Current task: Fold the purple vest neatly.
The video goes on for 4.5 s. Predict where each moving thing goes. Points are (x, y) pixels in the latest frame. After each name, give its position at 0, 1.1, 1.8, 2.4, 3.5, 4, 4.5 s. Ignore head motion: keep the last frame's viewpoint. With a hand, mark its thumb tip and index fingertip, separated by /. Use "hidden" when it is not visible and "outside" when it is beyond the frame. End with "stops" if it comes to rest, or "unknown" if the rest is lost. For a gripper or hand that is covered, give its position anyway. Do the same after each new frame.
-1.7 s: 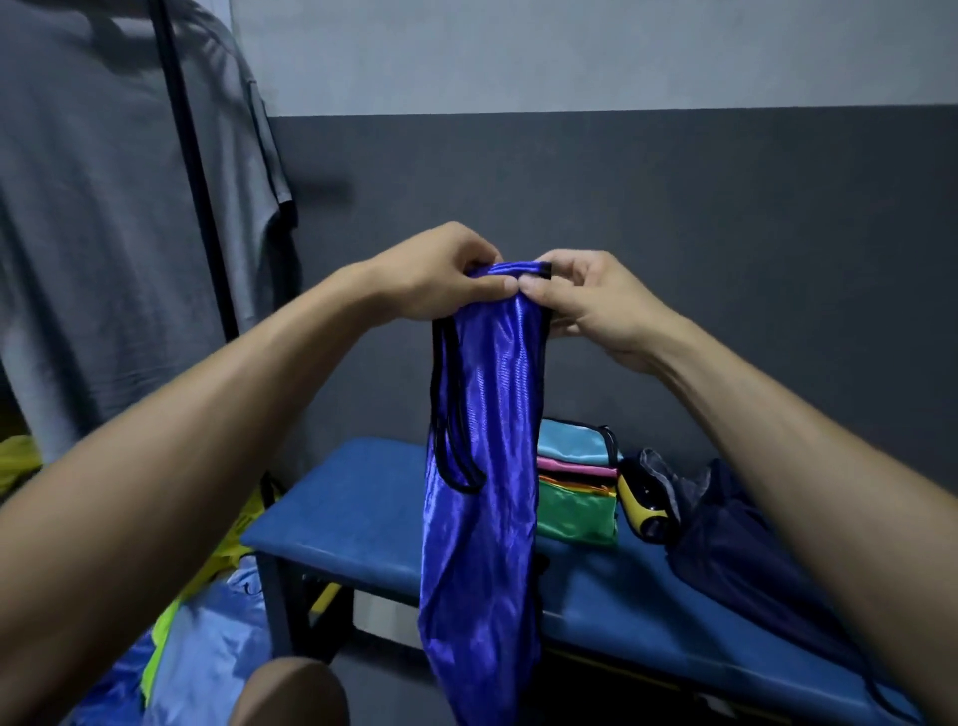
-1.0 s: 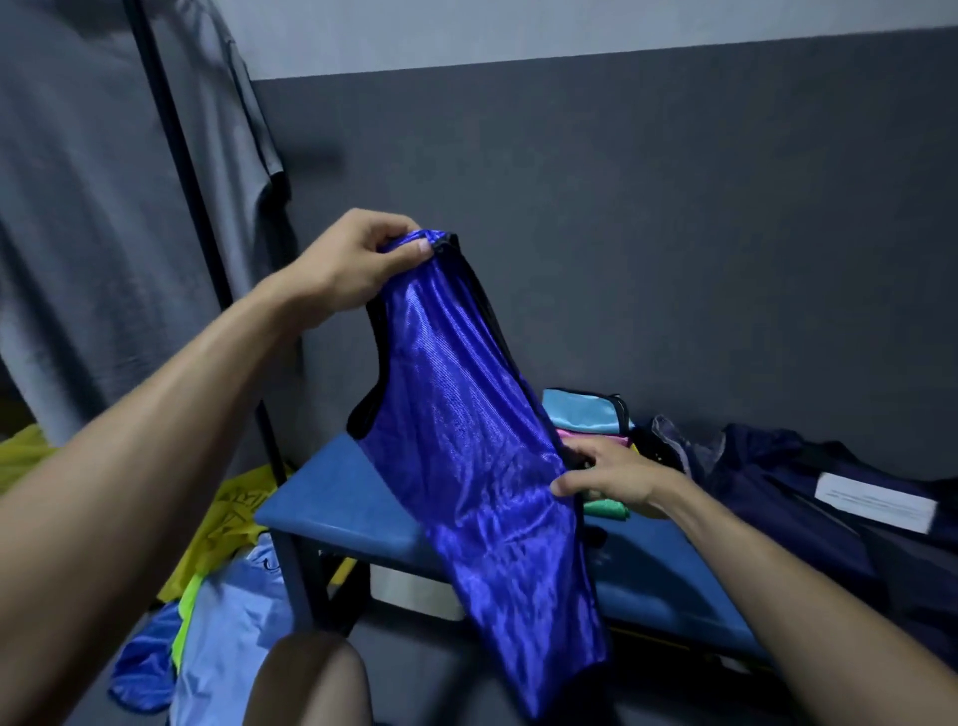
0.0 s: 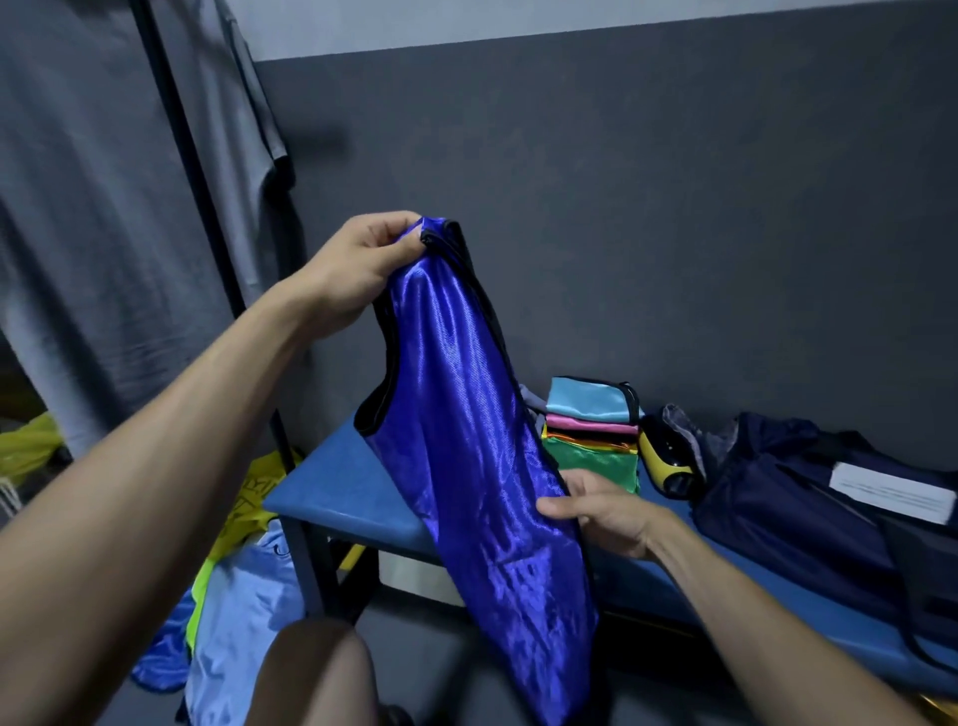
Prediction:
purple satin vest with black trim: (482, 464) (526, 507) (529, 538) (525, 538) (465, 507) stops
left hand: (434, 238)/(442, 252) (350, 359)/(360, 362) (353, 433)/(354, 440) (410, 443)/(411, 427) (564, 508)/(565, 478) (547, 484)/(562, 491) (533, 478)/(570, 485)
right hand: (530, 518)/(518, 504) (666, 521)/(652, 514) (610, 503)/(648, 515) (610, 497)/(631, 522) (562, 471)/(559, 463) (571, 478)/(570, 466) (560, 493)/(561, 452)

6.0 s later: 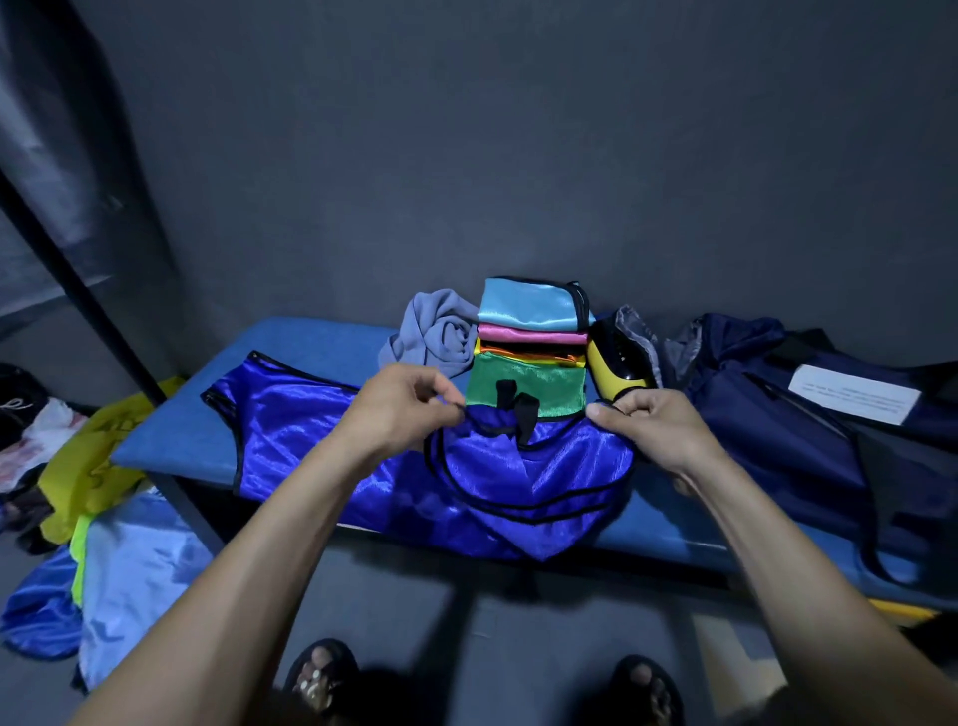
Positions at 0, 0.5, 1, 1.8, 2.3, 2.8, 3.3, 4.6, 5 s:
purple satin vest with black trim: (427, 476) (436, 485) (378, 452) (380, 449) (378, 448) (377, 444) (378, 444) (465, 481) (453, 480)
left hand: (457, 411)/(461, 410) (485, 381)/(482, 391) (523, 393)/(525, 391) (532, 397)/(538, 376) (539, 396)/(543, 379) (524, 385)/(538, 383) (520, 388)/(531, 388) (554, 382)/(566, 373) (390, 418)/(403, 404)
right hand: (585, 410)/(615, 428) (603, 407)/(607, 420) (538, 403)/(538, 392) (553, 389)/(544, 341) (517, 422)/(521, 336) (531, 399)/(521, 367) (559, 384)/(559, 350) (578, 402)/(584, 426) (610, 417)/(619, 451)

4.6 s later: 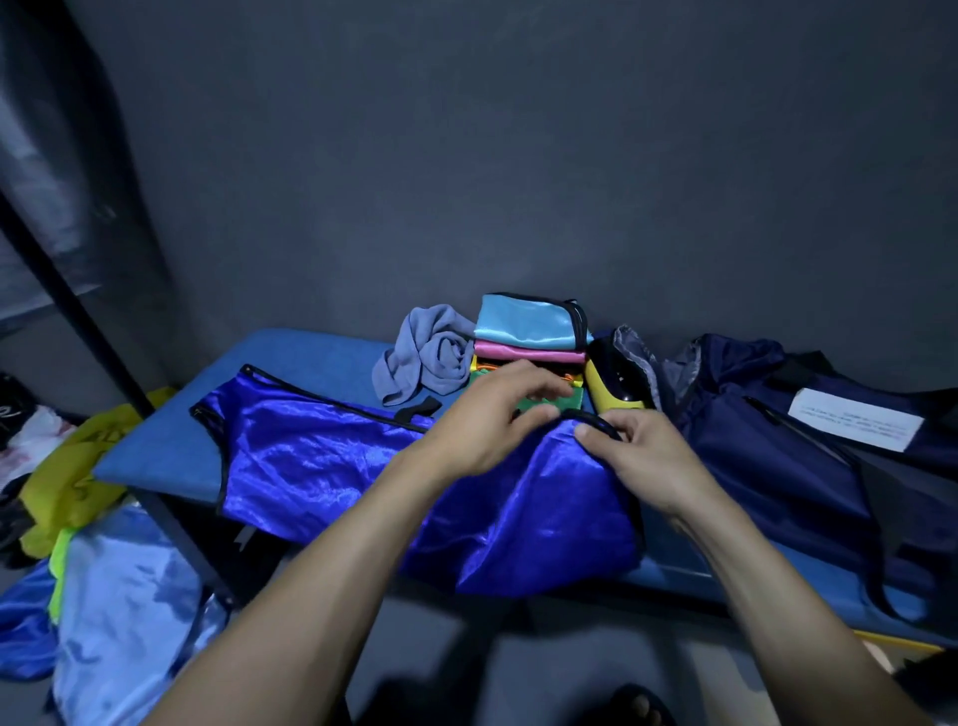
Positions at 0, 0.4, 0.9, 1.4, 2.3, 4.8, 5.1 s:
purple satin vest with black trim: (457, 506) (445, 503) (442, 494) (445, 500) (448, 502) (331, 455) (311, 453)
left hand: (549, 404)/(562, 395) (382, 437)/(396, 422) (384, 392)/(378, 407) (389, 421)/(387, 429) (397, 410)/(394, 407) (406, 509)/(407, 498) (378, 506)/(392, 487)
right hand: (574, 425)/(580, 450) (606, 441)/(616, 476) (613, 446)/(613, 480) (631, 479)/(631, 490) (625, 447)/(641, 491) (304, 366)/(287, 358) (428, 507)/(372, 449)

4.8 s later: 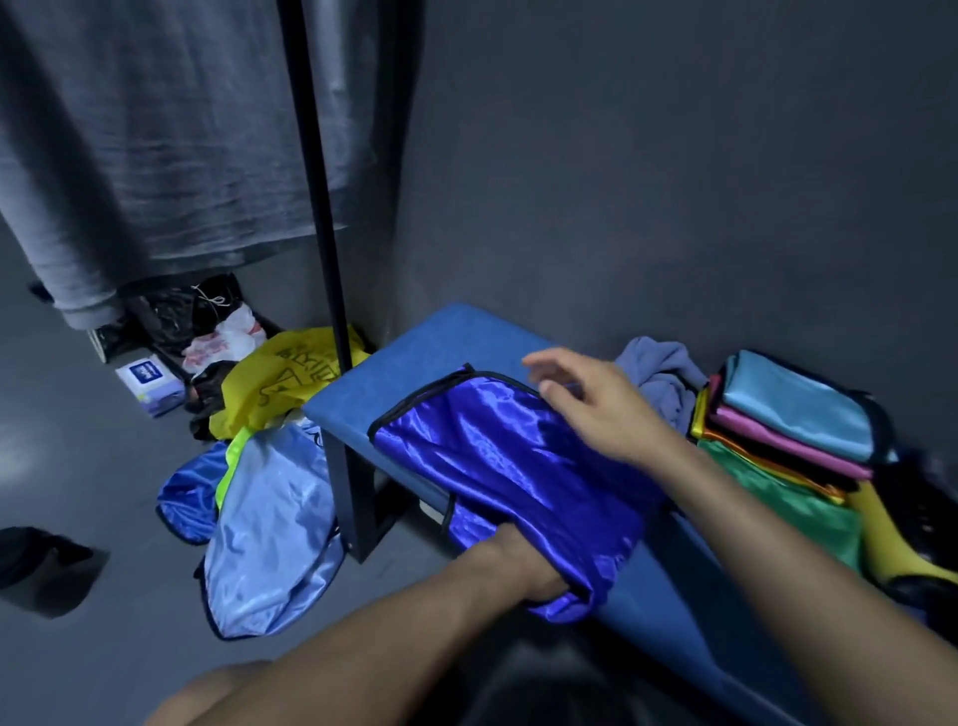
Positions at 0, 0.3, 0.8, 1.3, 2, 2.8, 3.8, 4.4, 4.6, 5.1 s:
purple satin vest with black trim: (509, 467) (517, 477) (527, 490) (515, 472) (723, 569) (626, 491) (784, 533) (757, 512) (629, 514) (554, 424)
left hand: (581, 566)/(574, 546) (576, 568)/(583, 543) (597, 676)/(605, 662) (583, 594)/(589, 548) (692, 262)/(696, 265) (721, 289)/(727, 291) (581, 133)/(537, 157) (620, 276)/(625, 289) (580, 250)/(573, 270) (529, 298)/(529, 303)
right hand: (544, 384)/(525, 367) (644, 603)/(593, 505) (636, 603)/(593, 517) (628, 573)/(589, 514) outside (819, 458)/(797, 423) outside outside (856, 382)/(839, 371) (647, 350)/(657, 345)

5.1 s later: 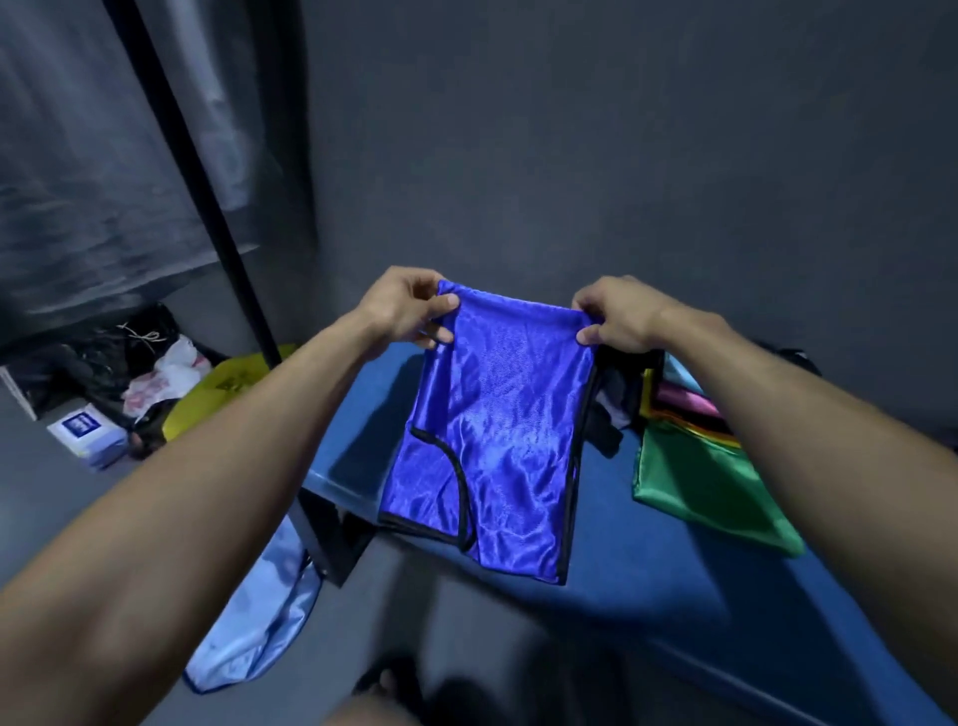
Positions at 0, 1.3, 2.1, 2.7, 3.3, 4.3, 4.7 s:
purple satin vest with black trim: (497, 427) (481, 493) (509, 494) (492, 525) (496, 515) (503, 497) (498, 496)
left hand: (453, 301)/(453, 307) (388, 533)/(411, 494) (467, 418)/(455, 430) (529, 493)/(530, 470) (539, 469)/(530, 464) (519, 440)/(506, 425) (525, 451)/(532, 423)
right hand: (580, 337)/(588, 331) (530, 602)/(529, 559) (594, 450)/(605, 469) (558, 453)/(561, 461) (565, 445)/(569, 468) (546, 444)/(551, 459) (550, 435)/(550, 442)

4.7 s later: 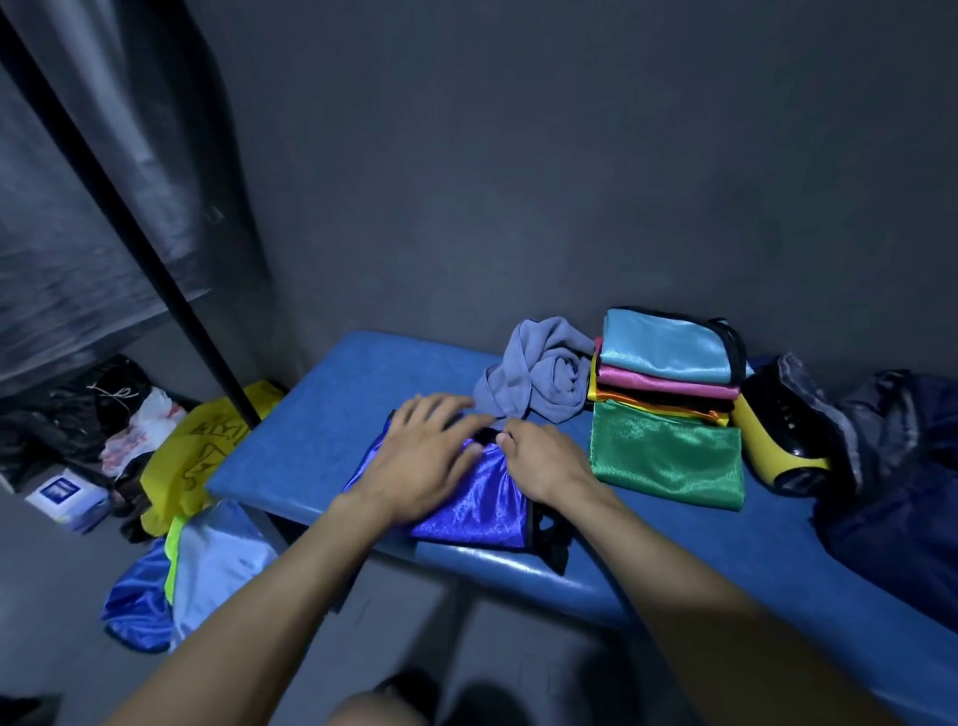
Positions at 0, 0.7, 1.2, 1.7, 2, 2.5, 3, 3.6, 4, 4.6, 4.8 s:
purple satin vest with black trim: (461, 494) (445, 492) (448, 488) (445, 497) (436, 488) (445, 465) (447, 471) (452, 473) (459, 470) (467, 476) (470, 473)
left hand: (478, 448)/(485, 420) (507, 495)/(501, 435) (502, 499)/(517, 442) (519, 499)/(532, 459) (510, 529)/(536, 469) (486, 515)/(534, 454) (420, 457)/(428, 473) (450, 524)/(457, 519) (456, 530)/(508, 480) (472, 539)/(538, 492) (459, 548)/(541, 509)
right hand: (503, 430)/(507, 437) (530, 607)/(534, 529) (537, 589)/(515, 553) (539, 603)/(524, 597) (501, 561)/(485, 556) (459, 516)/(452, 511) (442, 519)/(473, 514) (531, 532)/(539, 495) (563, 556)/(554, 553) (566, 588)/(554, 585) (538, 539)/(541, 539)

